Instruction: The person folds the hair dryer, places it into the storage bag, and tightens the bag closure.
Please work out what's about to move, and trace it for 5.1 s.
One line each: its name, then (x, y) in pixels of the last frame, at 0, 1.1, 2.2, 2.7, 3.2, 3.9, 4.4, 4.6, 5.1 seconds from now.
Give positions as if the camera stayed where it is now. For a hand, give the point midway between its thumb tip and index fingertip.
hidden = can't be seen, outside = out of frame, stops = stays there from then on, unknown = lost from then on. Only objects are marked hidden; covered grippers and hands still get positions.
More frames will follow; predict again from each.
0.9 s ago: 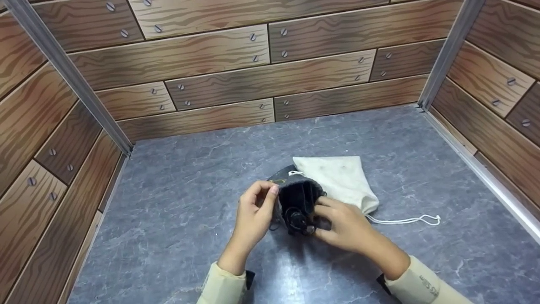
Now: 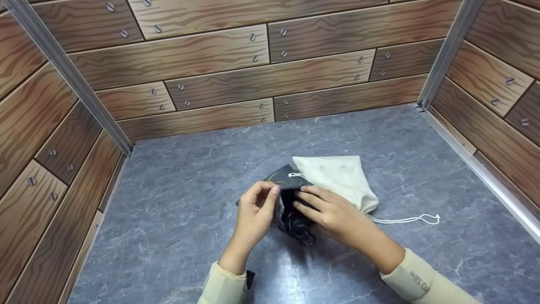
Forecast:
black folded hair dryer with cord: (297, 224) (304, 201) (294, 200) (292, 203) (287, 205) (284, 203) (284, 205) (282, 205) (278, 207)
dark gray drawstring bag with yellow print: (284, 179) (272, 183) (265, 183) (271, 178) (273, 179) (273, 182) stops
left hand: (287, 192) (285, 194) (290, 194) (289, 194) (293, 203) (288, 205) (289, 207) (288, 208) (284, 207)
right hand: (307, 211) (322, 200) (309, 206) (305, 214) (302, 212) (314, 196) (317, 207) (317, 208) (321, 212)

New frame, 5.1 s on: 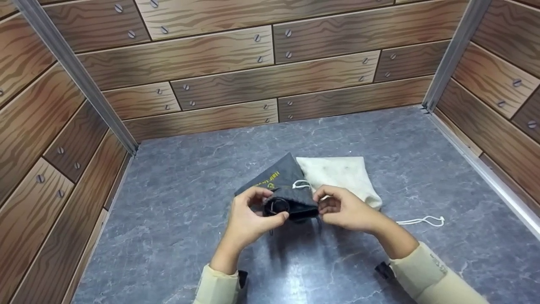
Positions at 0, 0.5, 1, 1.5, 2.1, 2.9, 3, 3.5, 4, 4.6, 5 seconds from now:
dark gray drawstring bag with yellow print: (280, 182) (280, 184) (288, 190) (290, 187) (291, 184) (293, 189) (293, 188) (292, 184) (290, 189) (291, 192) (295, 193)
left hand: (287, 207) (288, 210) (284, 208) (283, 208) (279, 203) (281, 221) (280, 221) (272, 215) (269, 213) (261, 213) (260, 219)
right hand: (324, 213) (324, 210) (326, 200) (325, 197) (323, 197) (327, 199) (328, 199) (326, 203) (326, 212) (337, 215) (353, 216)

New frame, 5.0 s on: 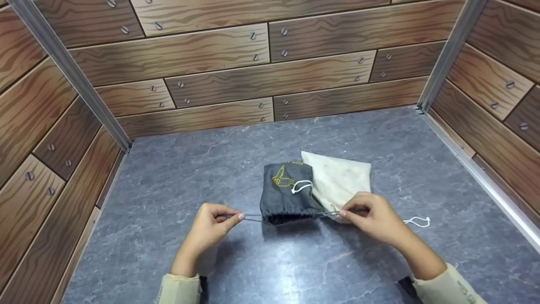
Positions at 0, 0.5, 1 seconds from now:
left hand: (253, 218) (232, 220) (229, 218)
right hand: (346, 215) (364, 214) (370, 216)

